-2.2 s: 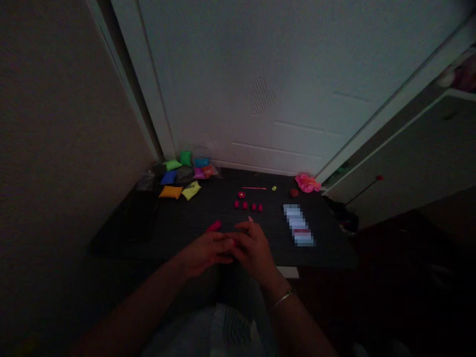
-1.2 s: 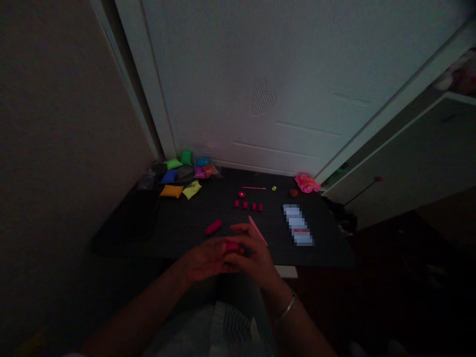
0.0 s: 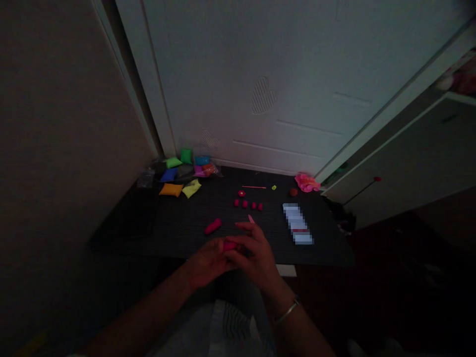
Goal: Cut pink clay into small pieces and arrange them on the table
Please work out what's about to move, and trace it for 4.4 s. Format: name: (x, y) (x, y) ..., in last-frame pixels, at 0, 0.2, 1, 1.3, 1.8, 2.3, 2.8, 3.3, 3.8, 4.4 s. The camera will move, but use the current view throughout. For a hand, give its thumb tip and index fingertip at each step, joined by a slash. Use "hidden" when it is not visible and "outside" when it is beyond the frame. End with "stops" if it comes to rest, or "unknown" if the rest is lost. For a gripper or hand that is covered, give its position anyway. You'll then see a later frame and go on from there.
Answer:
small pink clay piece: (230, 245) (230, 245) (231, 250) (231, 250) (231, 249) (268, 208) (267, 205) (268, 208) (270, 210) (258, 205)
small pink clay piece: (254, 205) (254, 205) (254, 205) (254, 205) (254, 205) (254, 205) (254, 205) (254, 205) (239, 203) (224, 200)
left hand: (224, 243)/(236, 244) (224, 244)/(235, 243) (226, 251)/(236, 249) (223, 247)/(237, 250) (225, 245)/(233, 251) (219, 225)/(218, 218) (221, 236)/(219, 217) (225, 223)/(226, 212) (264, 207)/(262, 206) (225, 208)/(227, 199)
right hand: (228, 254)/(227, 240) (227, 254)/(227, 237) (227, 258)/(223, 245) (227, 257)/(223, 246) (231, 256)/(227, 248) (270, 208)/(271, 206) (266, 211)/(267, 200) (267, 212)/(268, 209) (267, 214)/(267, 212) (257, 210)/(257, 206)

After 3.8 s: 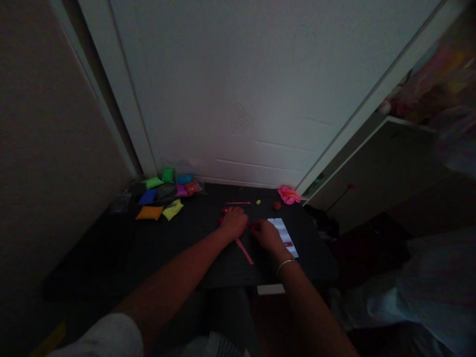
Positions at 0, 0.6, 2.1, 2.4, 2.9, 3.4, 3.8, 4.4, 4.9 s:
small pink clay piece: (255, 227) (243, 222) stops
small pink clay piece: (223, 222) (208, 220) (209, 225) (209, 227) (208, 231) (208, 236) (207, 234) (209, 235) (206, 230)
left hand: (249, 224)/(247, 223) (209, 229)/(212, 219) (213, 228)/(212, 220) (209, 226)/(210, 220) (208, 232)/(209, 220) (208, 233)/(213, 229) (208, 230)/(210, 228) (210, 244)/(216, 229) (210, 237)/(213, 225)
right hand: (254, 231)/(254, 229) (243, 228)/(243, 223) (209, 232)/(207, 224) (210, 234)/(208, 225) (208, 237)/(207, 230) (208, 240)/(207, 234) (207, 243)/(209, 235) (209, 242)/(209, 235) (220, 239)/(224, 229)

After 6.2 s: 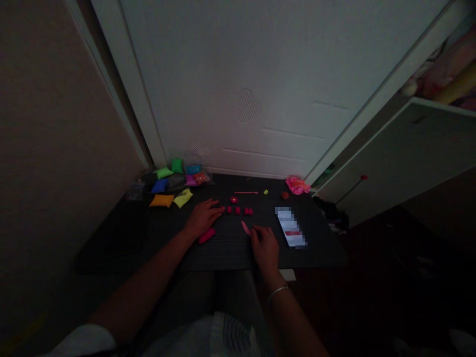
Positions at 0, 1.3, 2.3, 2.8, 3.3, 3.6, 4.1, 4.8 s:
pink clay log: (207, 236) (219, 236) stops
pink plastic clay knife: (247, 230) (243, 239) (227, 244) stops
left hand: (220, 214)/(224, 209) (225, 240)/(225, 233) (224, 238)/(224, 238) (223, 238)/(224, 238) (224, 237)/(224, 238) (224, 238)/(224, 237) stops
right hand: (254, 230)/(252, 228) (246, 247)/(247, 248) (233, 251)/(233, 253) stops

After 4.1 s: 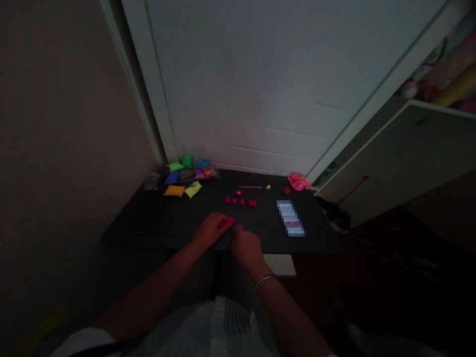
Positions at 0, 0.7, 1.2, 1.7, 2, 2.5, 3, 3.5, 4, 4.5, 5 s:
pink clay log: (226, 222) (226, 222) (226, 222) (224, 222) (223, 221) (220, 220) (216, 219) (219, 220) hidden hidden hidden
pink plastic clay knife: (233, 227) (232, 228) (232, 228) (229, 224) (230, 225) (248, 221) (249, 221) stops
left hand: (229, 225)/(228, 224) (230, 225)/(229, 222) (229, 225)/(229, 221) (226, 224)/(227, 220) (227, 224)/(228, 220) (221, 221)/(224, 219) (221, 217)/(224, 216) (220, 214)/(223, 215) (225, 221)/(226, 219) (226, 228)/(228, 224) (224, 226)/(228, 223)
right hand: (237, 234)/(236, 233) (238, 236)/(236, 236) (239, 237)/(238, 237) (235, 231)/(235, 233) (235, 232)/(235, 233) (255, 226)/(254, 227) (230, 227)/(231, 214) (229, 224)/(231, 217) (225, 225)/(224, 213) (225, 226)/(222, 217) (223, 228)/(220, 222)

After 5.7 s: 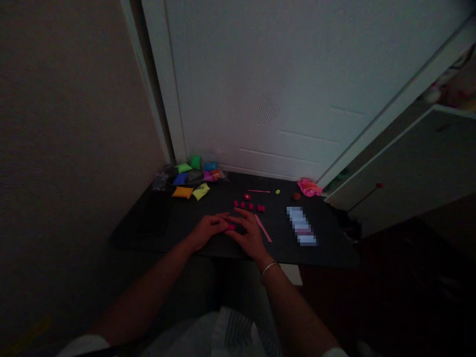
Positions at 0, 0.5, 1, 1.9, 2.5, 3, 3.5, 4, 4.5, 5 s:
small pink clay piece: (231, 227) (231, 227) (230, 226) (230, 227) (230, 229) (229, 227) (240, 217) (269, 210) hidden hidden
left hand: (228, 227)/(231, 227) (229, 227)/(230, 229) (229, 227)/(230, 228) (231, 230)/(234, 228) (230, 228)/(234, 230) (229, 227)/(234, 227) (228, 220)/(232, 221) stops
right hand: (228, 231)/(228, 220) (227, 229)/(226, 224) (227, 230)/(226, 222) (227, 230)/(225, 224) (224, 232)/(223, 223) (226, 230)/(226, 224) (244, 219)/(242, 216) (270, 210)/(273, 215) (263, 212)/(262, 206) (264, 203)/(264, 198)

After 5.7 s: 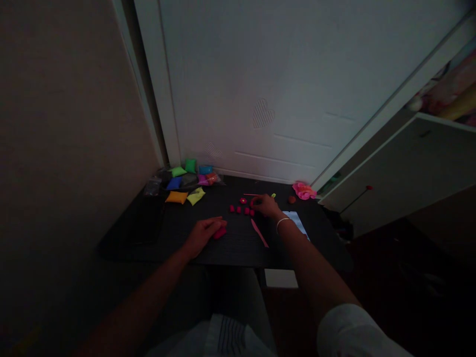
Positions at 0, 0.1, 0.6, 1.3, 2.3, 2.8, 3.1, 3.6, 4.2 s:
small pink clay piece: (253, 202) (252, 202) (252, 203) (255, 206) (243, 221) (243, 224) (241, 223) (238, 222) hidden
small pink clay piece: hidden hidden hidden (266, 215) (262, 217) (260, 218) (256, 217) (242, 222) hidden
left hand: (222, 222)/(227, 224) (222, 223)/(227, 224) (222, 222)/(226, 224) (221, 222)/(226, 224) (222, 223)/(226, 223) (242, 224)/(243, 220) (242, 224)/(242, 222) (236, 226)/(238, 221) (236, 226)/(239, 219)
right hand: (253, 208)/(252, 203) (253, 209)/(252, 203) (251, 204)/(251, 206) (260, 200)/(260, 203) (242, 228)/(242, 221) (260, 220)/(263, 216) (257, 220)/(256, 216) (241, 225)/(240, 223) (243, 226)/(241, 218)

